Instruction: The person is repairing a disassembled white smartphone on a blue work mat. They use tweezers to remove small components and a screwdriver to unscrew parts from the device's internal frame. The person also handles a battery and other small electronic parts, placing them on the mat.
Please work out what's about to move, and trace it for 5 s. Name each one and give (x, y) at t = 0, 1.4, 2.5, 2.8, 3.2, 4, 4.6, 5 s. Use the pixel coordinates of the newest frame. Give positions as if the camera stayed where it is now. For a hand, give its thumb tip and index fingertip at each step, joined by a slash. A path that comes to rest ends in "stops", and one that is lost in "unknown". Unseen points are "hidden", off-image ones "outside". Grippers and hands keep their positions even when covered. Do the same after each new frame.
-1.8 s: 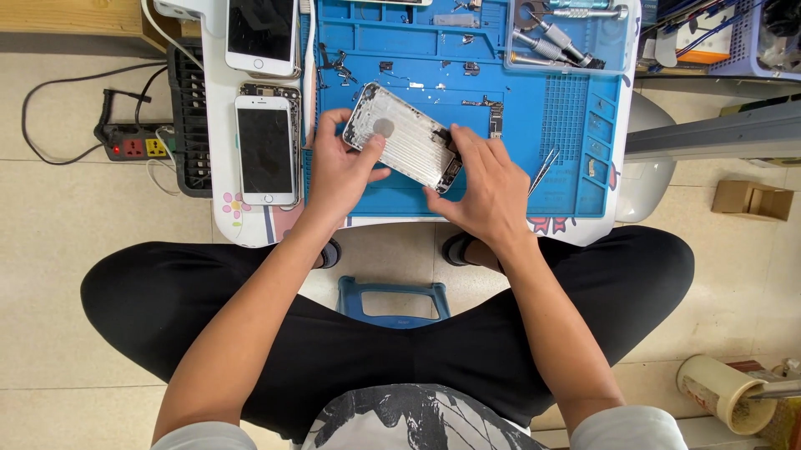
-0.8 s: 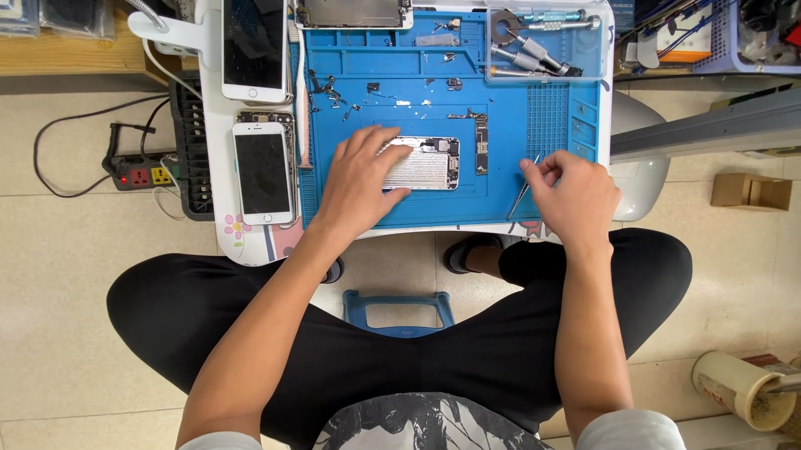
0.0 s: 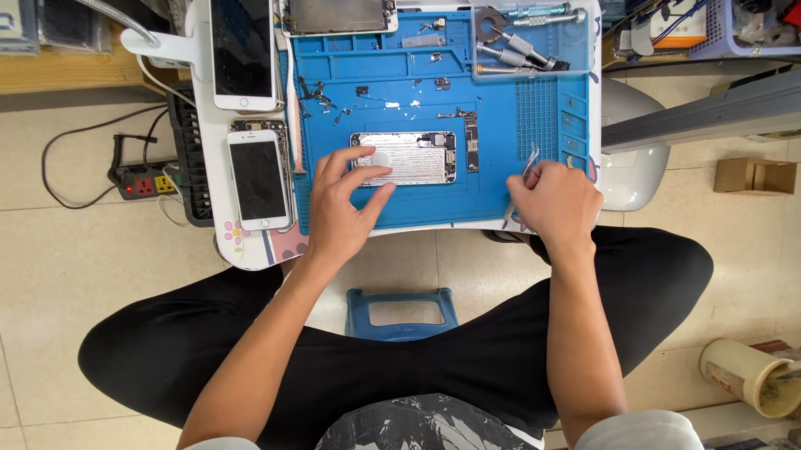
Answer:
silver phone rear housing: (403, 159) (395, 133) stops
curved metal tweezers: (521, 188) (423, 106) (458, 52) (454, 61) (463, 125) (473, 161) stops
tiny metal bracket: hidden hidden hidden hidden (436, 133) (430, 154) (430, 159) (433, 163)
left hand: (391, 185)/(389, 174) (398, 117)/(396, 124) (409, 128)/(410, 130) (409, 127)/(403, 106) (433, 146)/(434, 129) (432, 163)/(438, 147) stops
right hand: (524, 187)/(530, 199) (437, 106)/(446, 136) (467, 55)/(467, 53) (474, 68)/(472, 68) (475, 134)/(465, 131) (488, 161)/(477, 165) stops

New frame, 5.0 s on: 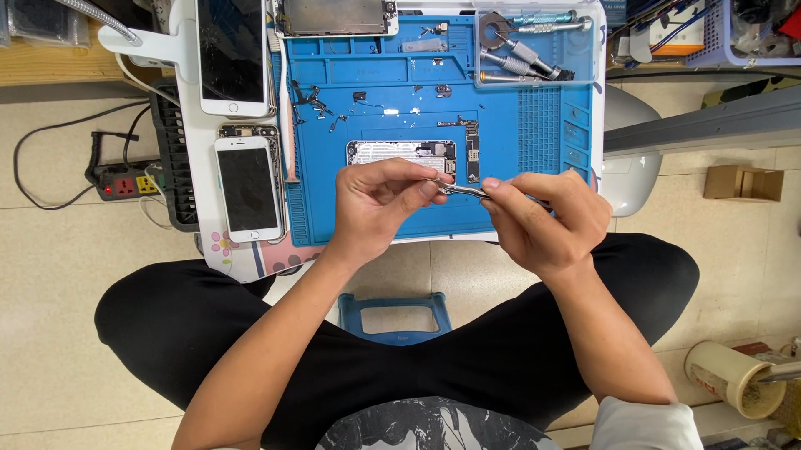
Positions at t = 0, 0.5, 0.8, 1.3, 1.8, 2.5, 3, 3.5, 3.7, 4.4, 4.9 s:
silver phone rear housing: (400, 154) (400, 154) (408, 165) (404, 163) (404, 165) (407, 165) (407, 165) (408, 166) (406, 165) (413, 170) (415, 171)
curved metal tweezers: (488, 194) (484, 188) (477, 171) (459, 188) (455, 188) (461, 190) (445, 201) (441, 192) (441, 191) (426, 198) (425, 199)
left hand: (440, 187)/(440, 172) (440, 186)/(441, 169) (409, 182)/(416, 176) (418, 194)/(420, 191) (416, 195)/(419, 193) (417, 195)/(423, 194) (413, 199)/(421, 192) (415, 197)/(420, 193) (415, 199)/(419, 192) (403, 197)/(423, 150) (408, 200)/(430, 148)
right hand: (490, 182)/(484, 184) (488, 179)/(480, 179) (487, 164)/(481, 170) (465, 188)/(464, 191) (466, 187)/(464, 192) (468, 188)/(469, 189) (438, 207)/(437, 196) (441, 199)/(440, 188) (443, 198)/(440, 185) (438, 203)/(430, 179) (443, 205)/(434, 182)

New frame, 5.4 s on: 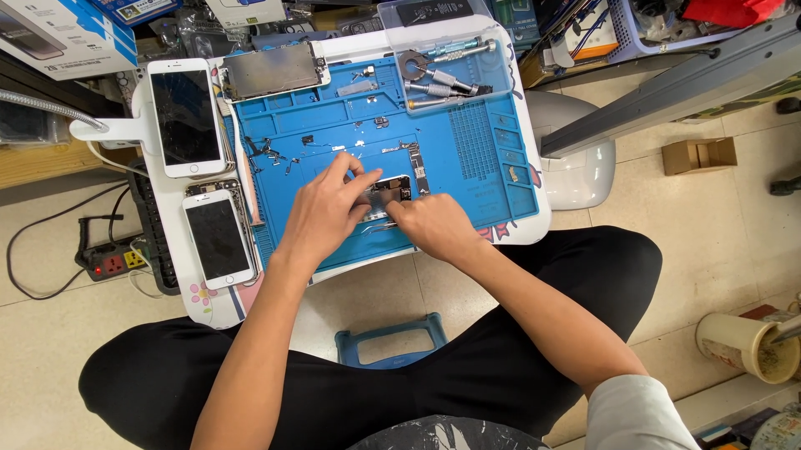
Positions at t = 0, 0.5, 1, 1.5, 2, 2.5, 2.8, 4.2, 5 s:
silver phone rear housing: (368, 200) (369, 202) (370, 202) (367, 192) (362, 189) (360, 189) (358, 188) stops
curved metal tweezers: (386, 225) (384, 228) (383, 227) (383, 223) (388, 218) (424, 199) (454, 182) (424, 91) (377, 71)
left hand: (363, 206)/(379, 180) (366, 205)/(382, 181) (370, 203)/(384, 183) (365, 192)/(377, 175) (357, 189)/(368, 174) (361, 197)/(367, 171) (364, 204)/(367, 170) (367, 197)/(366, 186) (367, 197)/(359, 188)
right hand: (408, 213)/(398, 211) (407, 214)/(396, 211) (404, 214)/(397, 210) (403, 218)/(391, 203) (400, 221)/(383, 196) (408, 213)/(407, 193) (448, 171)/(459, 200) (412, 95)/(409, 97) (363, 83)/(364, 86)

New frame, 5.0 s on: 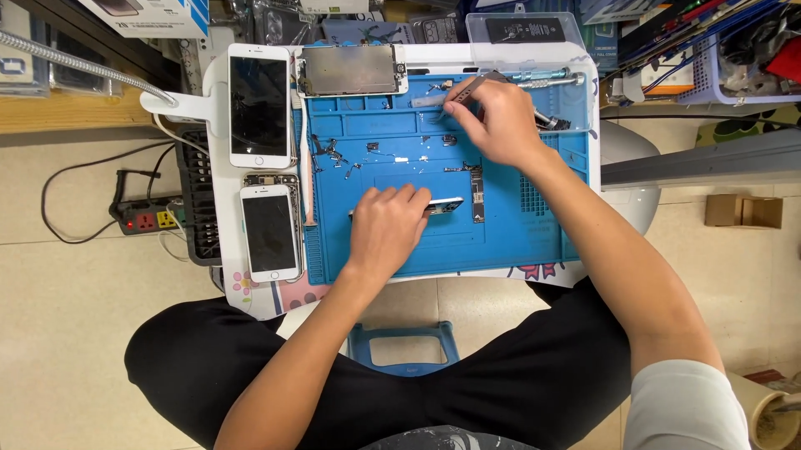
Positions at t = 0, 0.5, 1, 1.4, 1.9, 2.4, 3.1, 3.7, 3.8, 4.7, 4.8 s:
silver phone rear housing: (413, 207) (415, 210) (414, 208) (415, 208) (424, 208) (429, 216) (434, 220) (435, 220) (435, 219) (445, 229) (441, 229)
curved metal tweezers: (466, 91) (461, 98) (459, 99) (459, 98) (493, 104) (527, 163) (496, 175) (489, 181) (489, 181) (511, 205) (505, 206)
left hand: (424, 214)/(420, 205) (424, 213)/(419, 209) (424, 211)/(419, 210) (422, 209)/(418, 211) (460, 214)/(438, 187) (424, 188)/(422, 163) (430, 200)/(438, 193) (430, 202)/(438, 199) (430, 203)/(437, 201) stops
right hand: (448, 102)/(447, 104) (443, 106)/(443, 108) (441, 106)/(443, 111) (441, 105)/(443, 114) (473, 109)/(470, 105) (508, 162)/(496, 165) (477, 179)/(466, 183) (471, 187)/(460, 192) (472, 185)/(461, 191) (498, 208)/(486, 218) (489, 211)/(482, 220)

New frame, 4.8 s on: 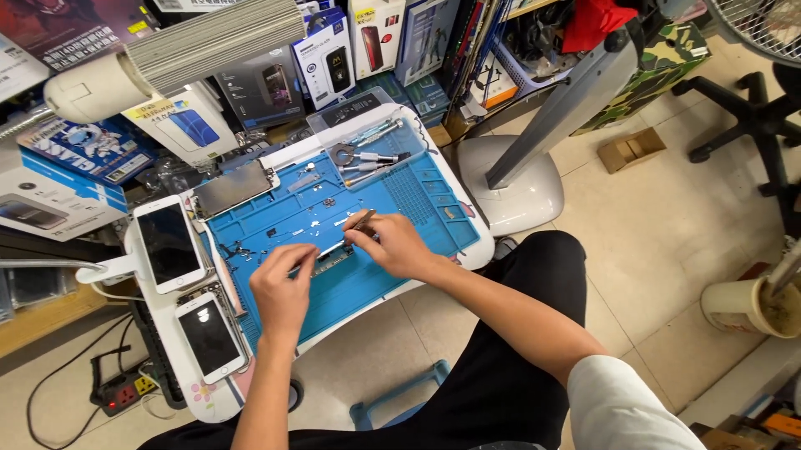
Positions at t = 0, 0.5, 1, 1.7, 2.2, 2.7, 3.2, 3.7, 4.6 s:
curved metal tweezers: (359, 224) (372, 228) (371, 247) (360, 215) (386, 303) (403, 361) (415, 403) (350, 382) (350, 215)
right hand: (347, 232)/(351, 241) (356, 235)/(356, 245) (364, 260)/(357, 261) (341, 227)/(339, 232) (362, 339)/(380, 341) unknown

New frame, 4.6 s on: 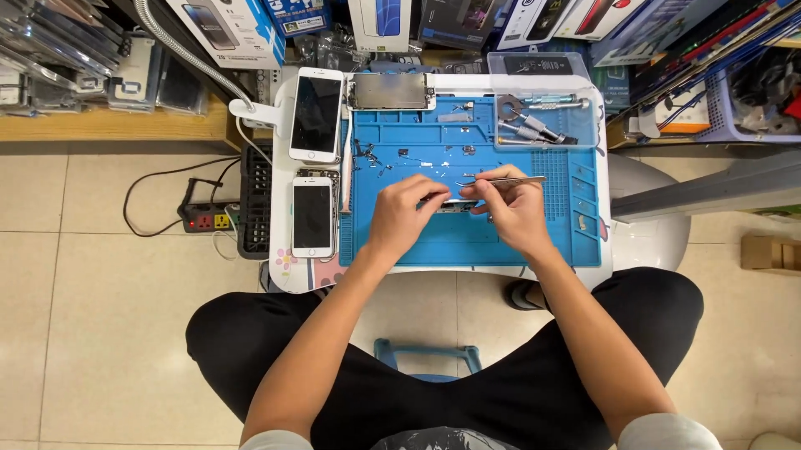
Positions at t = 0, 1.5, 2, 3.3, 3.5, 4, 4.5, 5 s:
curved metal tweezers: (503, 181) (495, 195) (495, 195) (491, 200) (492, 200) (490, 191) (509, 229) (494, 225)
left hand: (444, 191)/(450, 190) (440, 185)/(446, 185) (440, 186)/(446, 187) (438, 184)/(446, 186) (438, 185)/(446, 186) (441, 185)/(446, 180) (451, 217)/(457, 188) (444, 210)/(451, 190)
right hand: (477, 182)/(475, 181) (464, 190)/(464, 188) (466, 191)/(464, 188) (463, 193)/(456, 193) (461, 193)/(457, 192) (464, 192)/(462, 188) (486, 223)/(483, 219) (474, 216)/(470, 212)

